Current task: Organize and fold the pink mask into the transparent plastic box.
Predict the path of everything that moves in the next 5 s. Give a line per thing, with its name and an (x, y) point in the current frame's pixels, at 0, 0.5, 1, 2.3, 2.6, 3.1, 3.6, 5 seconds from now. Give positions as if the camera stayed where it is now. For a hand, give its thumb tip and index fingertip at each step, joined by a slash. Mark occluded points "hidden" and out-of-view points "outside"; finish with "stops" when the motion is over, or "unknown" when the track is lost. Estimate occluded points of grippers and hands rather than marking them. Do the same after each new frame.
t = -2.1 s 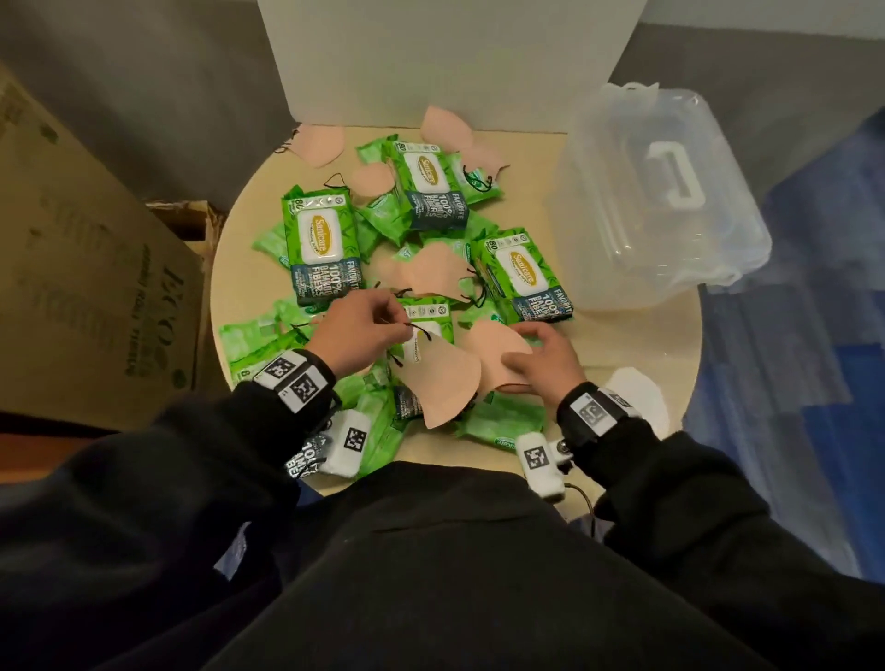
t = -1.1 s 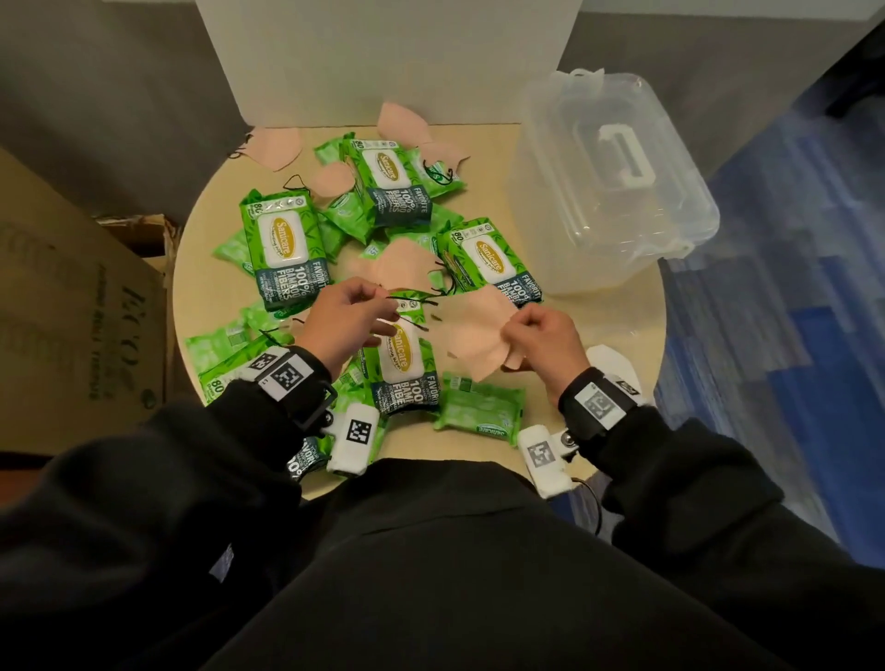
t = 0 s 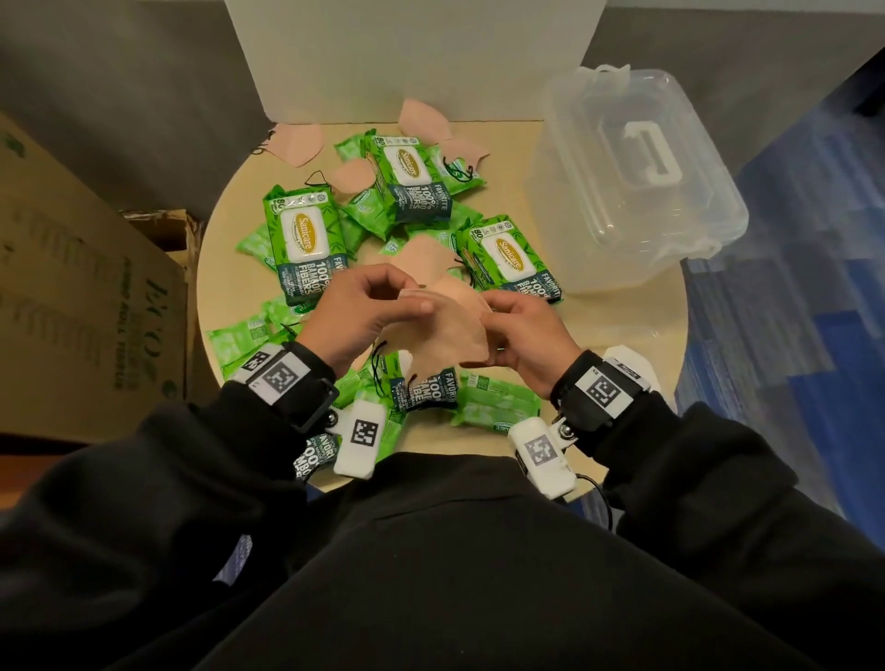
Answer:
pink face mask: (442, 329) (448, 335) (443, 338) (495, 335) (570, 336) (664, 371) (642, 386) (620, 366)
left hand: (428, 310)/(416, 301) (443, 307)/(419, 301) (441, 305)/(417, 303) (500, 346)/(486, 325) (543, 356)/(539, 350) (634, 373)/(634, 365) (613, 392)/(607, 387) (422, 346)/(431, 341)
right hand: (472, 320)/(458, 307) (469, 312)/(450, 318) (456, 318)/(440, 329) (514, 332)/(514, 322) (608, 330)/(606, 322) (679, 380)/(682, 378) (666, 384)/(672, 368) (564, 344)/(564, 341)

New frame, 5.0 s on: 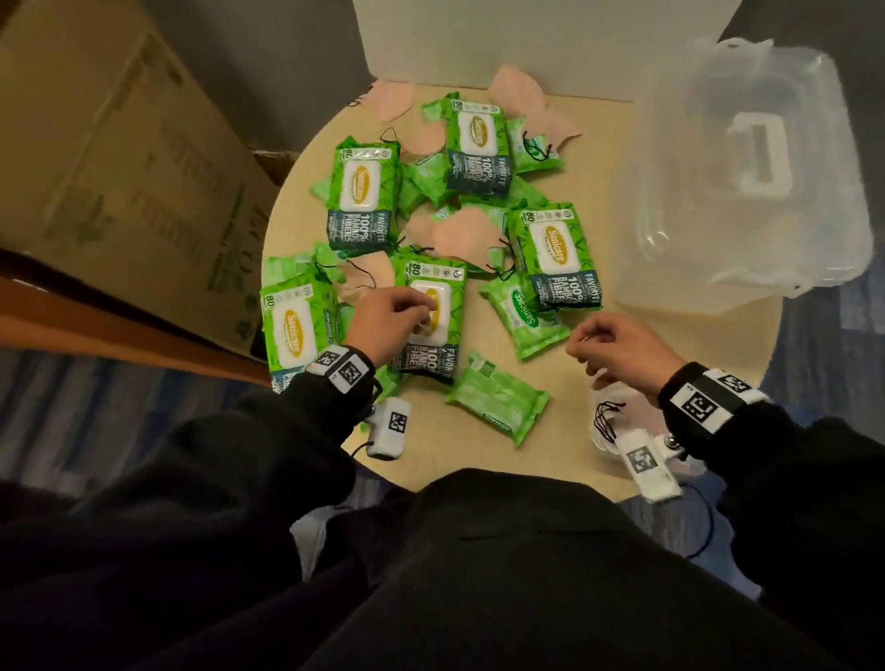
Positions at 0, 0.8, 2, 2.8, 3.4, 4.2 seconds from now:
pink face mask: (365, 278) (379, 300) (388, 247) (372, 270) (378, 217) (389, 270)
pink face mask: (420, 230) (420, 230) (436, 235) (410, 274) (420, 247) hidden
left hand: (422, 313)/(433, 310) (361, 279)/(366, 261) (370, 225)/(372, 249) (353, 217)/(366, 247) (350, 196)/(349, 190) (373, 262)/(352, 253)
right hand: (570, 350)/(572, 347) (424, 241)/(426, 247) (472, 231)/(467, 258) (407, 272)/(435, 256) (440, 227)/(441, 221) (413, 245)/(401, 247)

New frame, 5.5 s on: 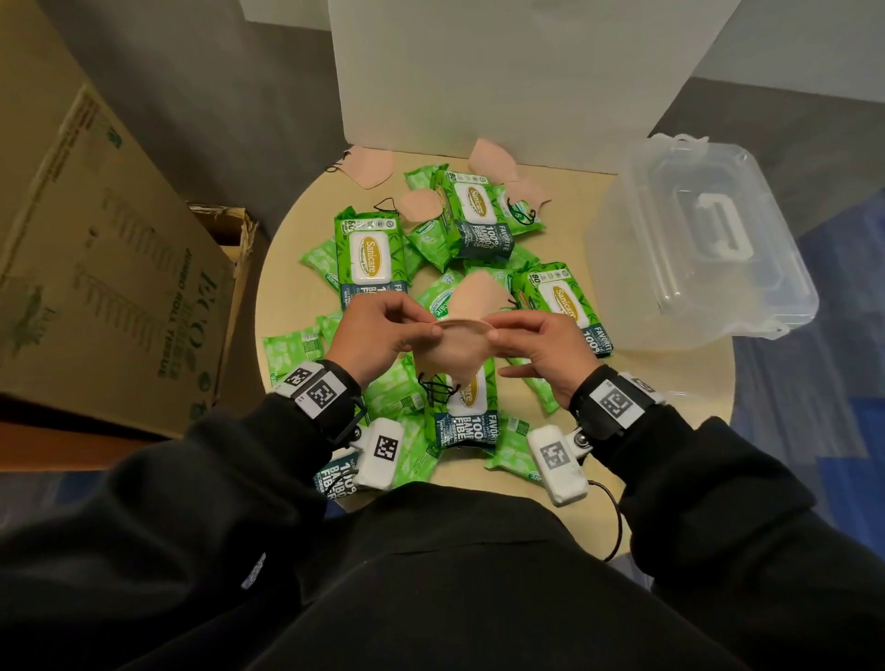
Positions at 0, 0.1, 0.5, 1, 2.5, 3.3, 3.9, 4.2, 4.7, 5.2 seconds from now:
pink face mask: (454, 347) (455, 333) (523, 305) (562, 361) (668, 420) (697, 444) (684, 449) (683, 450) (653, 453) (667, 440)
left hand: (437, 335)/(430, 326) (438, 321)/(431, 315) (510, 345)/(510, 341) (568, 352)/(562, 318) (673, 414)/(665, 400) (675, 440)/(665, 443) (691, 461)/(660, 450) (685, 466)/(660, 445) (653, 471)/(648, 458) (593, 388)/(589, 390)
right hand: (488, 336)/(486, 321) (500, 323)/(514, 313) (521, 320)/(522, 328) (577, 371)/(588, 373) (701, 411)/(703, 407) (726, 441)/(727, 435) (714, 445)/(714, 435) (710, 445)/(712, 427) (673, 467)/(671, 452) (670, 431)/(681, 427)

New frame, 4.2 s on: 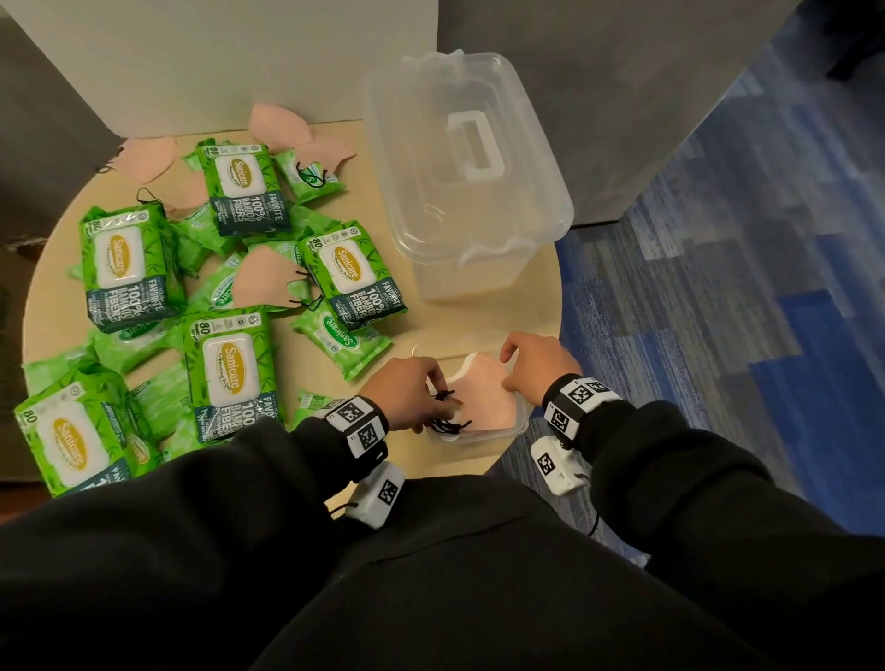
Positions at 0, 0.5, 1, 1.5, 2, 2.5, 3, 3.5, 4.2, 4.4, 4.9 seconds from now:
pink face mask: (483, 393) (462, 401) (469, 375) stops
pink face mask: (265, 278) (265, 278) (265, 278) (265, 278) (261, 267) (276, 274) (224, 294) (231, 292) (215, 327) (234, 336) (200, 361)
pink face mask: (181, 188) (181, 188) (181, 188) (181, 188) (181, 188) (181, 190) (204, 209) (134, 250) (110, 257) (201, 313) (175, 348)
left hand: (463, 410)/(442, 394) (448, 421)/(449, 409) (352, 349)/(350, 352) (167, 260)/(166, 237) (166, 236)/(181, 227) (163, 227)/(176, 217) (177, 219)/(191, 220) (112, 246)/(103, 242) (95, 269)/(102, 252) (169, 346)/(189, 321) (161, 343)/(169, 315)
right hand: (508, 382)/(505, 363) (475, 412)/(472, 397) (453, 377)/(454, 371) (265, 279)/(270, 267) (241, 297)/(239, 295) (245, 282)/(260, 266) (218, 290)/(213, 262) (218, 290)/(238, 252) (210, 307)/(203, 310) (215, 293)/(205, 305) (186, 344)/(184, 331)

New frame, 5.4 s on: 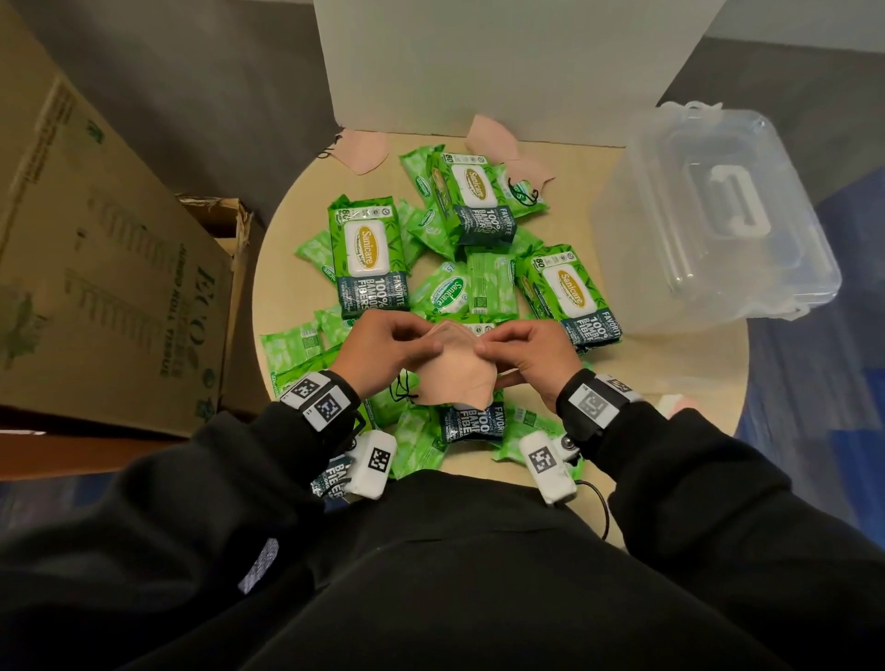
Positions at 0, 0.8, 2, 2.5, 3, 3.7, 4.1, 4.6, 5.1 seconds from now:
pink face mask: (455, 367) (453, 371) (500, 369) (612, 388) (739, 435) (739, 445) (745, 447) (703, 437) (728, 449)
left hand: (439, 344)/(437, 341) (437, 348)/(432, 350) (490, 342)/(478, 306) (544, 383)/(549, 379) (674, 428)/(674, 423) (683, 451)/(676, 447) (692, 443)/(678, 438) (667, 447)/(659, 429) (619, 370)/(613, 364)
right hand: (478, 351)/(481, 346) (475, 352)/(477, 354) (523, 355)/(519, 350) (628, 384)/(628, 380) (733, 435)/(746, 429) (728, 436)/(737, 430) (716, 432)/(730, 430) (679, 459)/(679, 441) (660, 402)/(669, 401)

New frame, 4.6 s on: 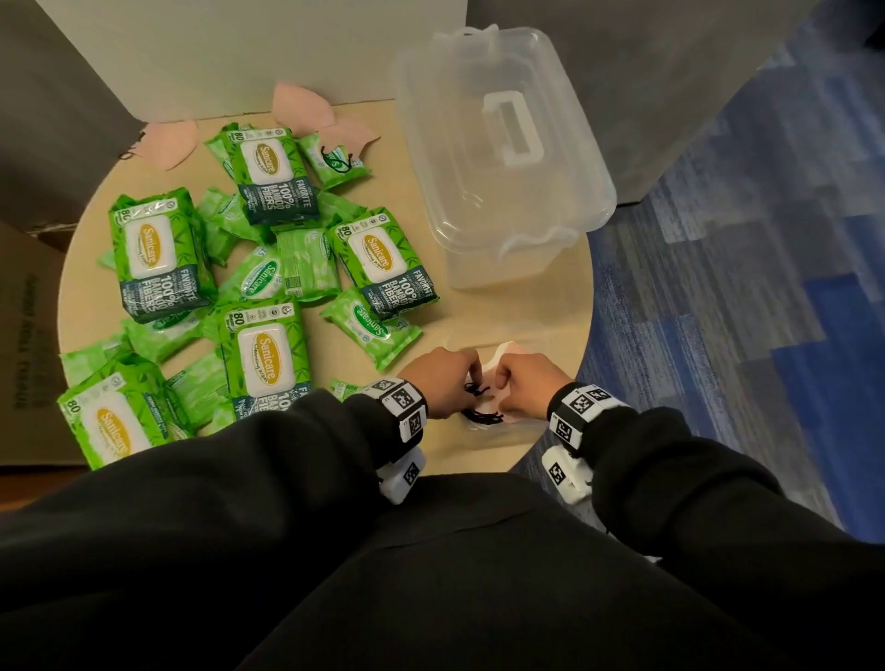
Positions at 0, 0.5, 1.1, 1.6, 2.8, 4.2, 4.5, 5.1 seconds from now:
pink face mask: (167, 143) (167, 143) (167, 143) (167, 137) (188, 201) (208, 306) (247, 287) (255, 338)
pink face mask: (301, 108) (301, 108) (301, 108) (299, 106) (283, 214) (276, 346) (270, 350) (263, 365)
left hand: (483, 398)/(475, 381) (403, 328)/(397, 323) (164, 189)/(153, 168) (199, 177)/(178, 150) (143, 190)/(149, 189) (160, 295)/(163, 283) (189, 294)/(185, 282) (190, 349)/(207, 347)
right hand: (506, 408)/(501, 390) (463, 354)/(471, 352) (283, 176)/(293, 165) (272, 120)/(290, 123) (262, 179)/(261, 185) (266, 331)/(265, 334) (268, 343)/(253, 343) (265, 324)/(229, 333)

